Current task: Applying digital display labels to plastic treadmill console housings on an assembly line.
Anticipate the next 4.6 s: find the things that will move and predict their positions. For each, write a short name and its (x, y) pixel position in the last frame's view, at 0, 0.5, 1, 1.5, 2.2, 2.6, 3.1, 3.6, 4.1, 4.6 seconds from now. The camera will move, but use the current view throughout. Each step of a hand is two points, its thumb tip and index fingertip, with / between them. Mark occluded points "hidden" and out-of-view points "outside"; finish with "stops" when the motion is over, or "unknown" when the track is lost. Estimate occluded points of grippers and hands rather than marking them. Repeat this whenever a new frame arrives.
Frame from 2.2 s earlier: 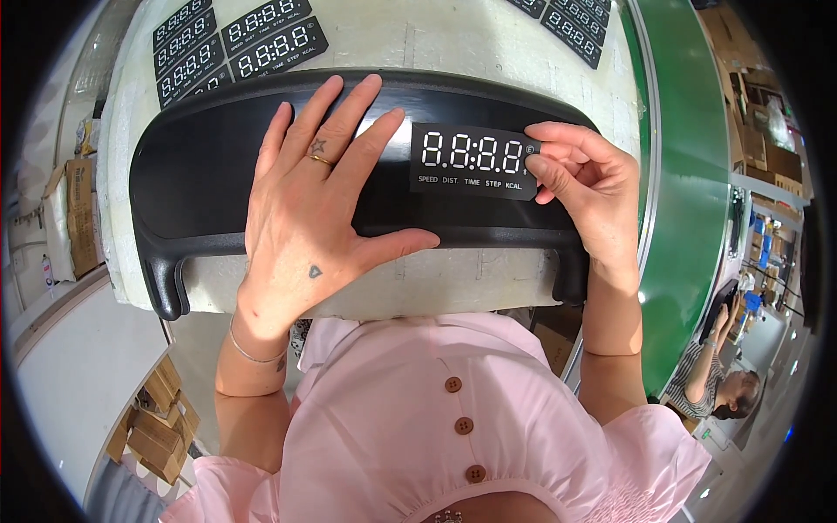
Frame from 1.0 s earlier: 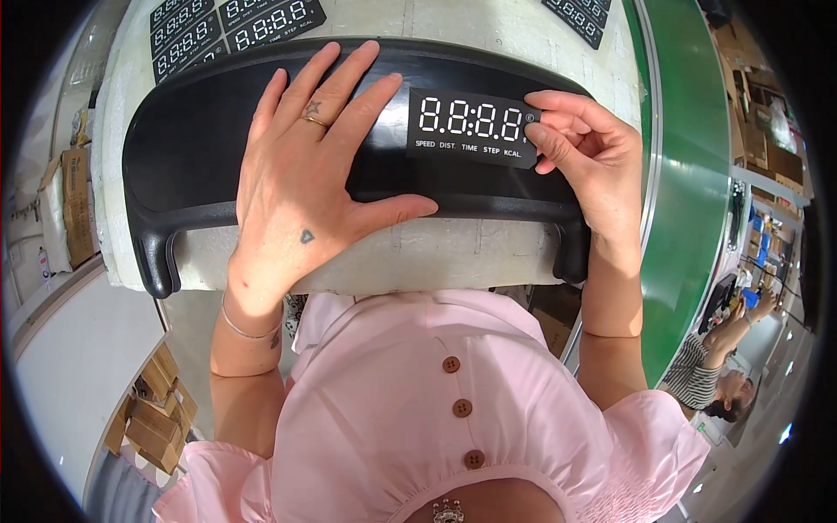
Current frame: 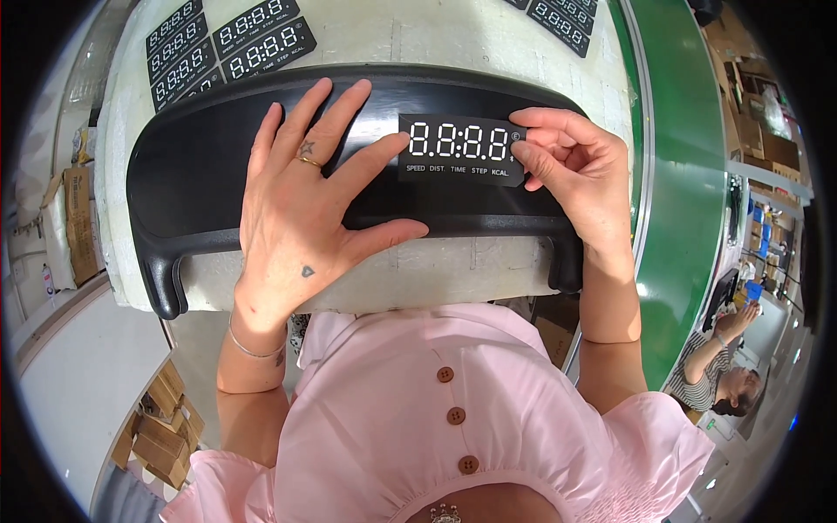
black plastic console housing: (356, 154) (372, 154) (379, 159) (380, 157) (381, 163) (382, 161) (392, 164) (377, 160) hidden (701, 186)
black digital display label: (462, 149) (457, 153) (458, 158) (458, 158) (458, 160) (459, 159) (458, 164) (439, 159) hidden hidden
left hand: (397, 230)/(391, 139) (403, 230)/(388, 132) (403, 233)/(386, 133) (405, 235)/(390, 135) (400, 238)/(390, 137) (402, 235)/(392, 135) (400, 236)/(393, 136) (386, 241)/(379, 187) (346, 272)/(321, 278) (284, 37)/outside
right hand: (514, 147)/(511, 117) (506, 148)/(511, 126) (506, 150)/(516, 129) (509, 150)/(518, 124) (513, 159)/(539, 149) (510, 152)/(542, 150) (527, 142)/(560, 109) (395, 166)/(397, 75) (740, 205)/(741, 108) (691, 219)/(709, 214)

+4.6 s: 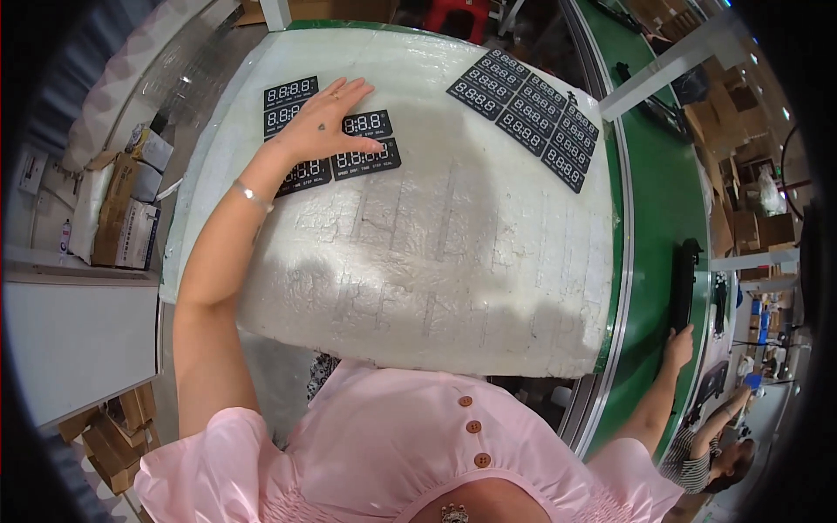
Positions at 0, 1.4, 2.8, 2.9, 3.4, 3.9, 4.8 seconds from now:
black plastic console housing: (683, 294) (671, 370) stops
black plastic console housing: hidden hidden (616, 188) (510, 144) (462, 216) (461, 225) (441, 219)
black digital display label: (362, 126) (626, 117) (775, 351) (754, 302) (618, 189) (646, 230) (497, 224)
left hand: (375, 146)/(369, 92) (340, 136)/(340, 101) (556, 174)/(570, 119) (325, 107)/(337, 55) (441, 245)/(426, 171) (538, 304)/(550, 266) (443, 278)/(446, 181)
right hand: (675, 327)/(692, 319) (619, 132)/(628, 130) (716, 338)/(754, 356) (698, 307)/(731, 308) (568, 234)/(612, 212) (649, 253)/(655, 239) (532, 222)/(529, 203)

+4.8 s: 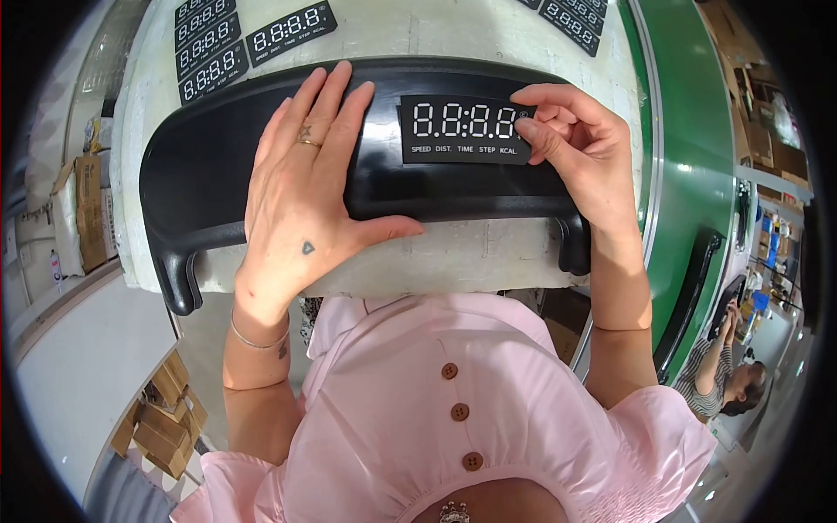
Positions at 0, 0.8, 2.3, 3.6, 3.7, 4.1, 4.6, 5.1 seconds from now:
black plastic console housing: (369, 141) hidden (363, 141) (385, 135) (386, 135) (391, 133) (398, 129) (377, 155)
right hand: (518, 126)/(511, 97) (514, 127)/(508, 96) (514, 131)/(506, 100) (502, 133)/(508, 110) (502, 134)/(508, 110) (502, 128)/(516, 95) (500, 145)/(525, 65) (379, 107)/(394, 68)

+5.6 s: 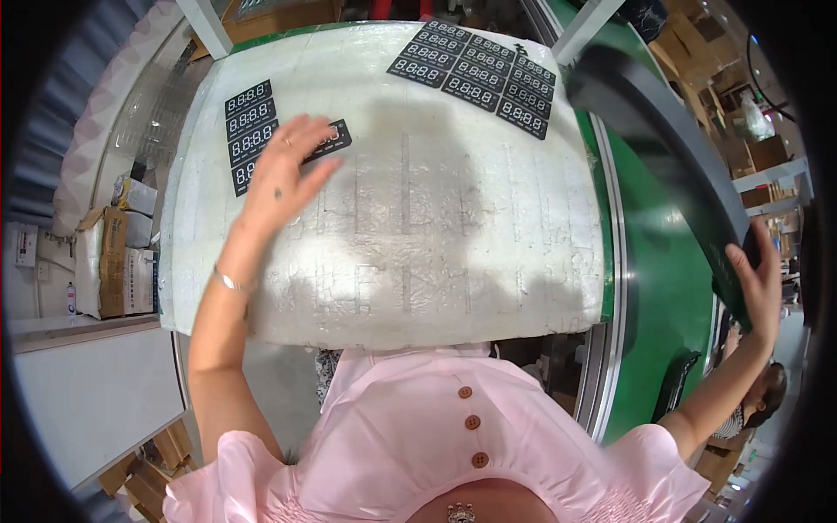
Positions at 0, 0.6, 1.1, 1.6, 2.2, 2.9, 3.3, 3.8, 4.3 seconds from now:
black plastic console housing: (674, 163) (688, 262) (689, 275) (689, 275) (685, 283) (669, 170) (667, 183) stops
black digital display label: (322, 140) (323, 152) (326, 144) (557, 97) (711, 257) (677, 150) (658, 149) (429, 137) (365, 122)
left hand: (338, 169)/(331, 132) (344, 168)/(326, 132) (346, 162)/(327, 137) (314, 182)/(318, 134) (316, 184)/(309, 137) (333, 183)/(321, 143) (332, 182)/(322, 144) (350, 166)/(346, 143) (322, 137)/(323, 123)
right hand: (731, 251)/(748, 222) (674, 226)/(686, 220) (355, 143)/(353, 114) (580, 132)/(587, 115) (673, 273)/(706, 269) (669, 160)/(689, 161) (663, 168)/(667, 169) (475, 142)/(465, 143) (416, 161)/(406, 136)

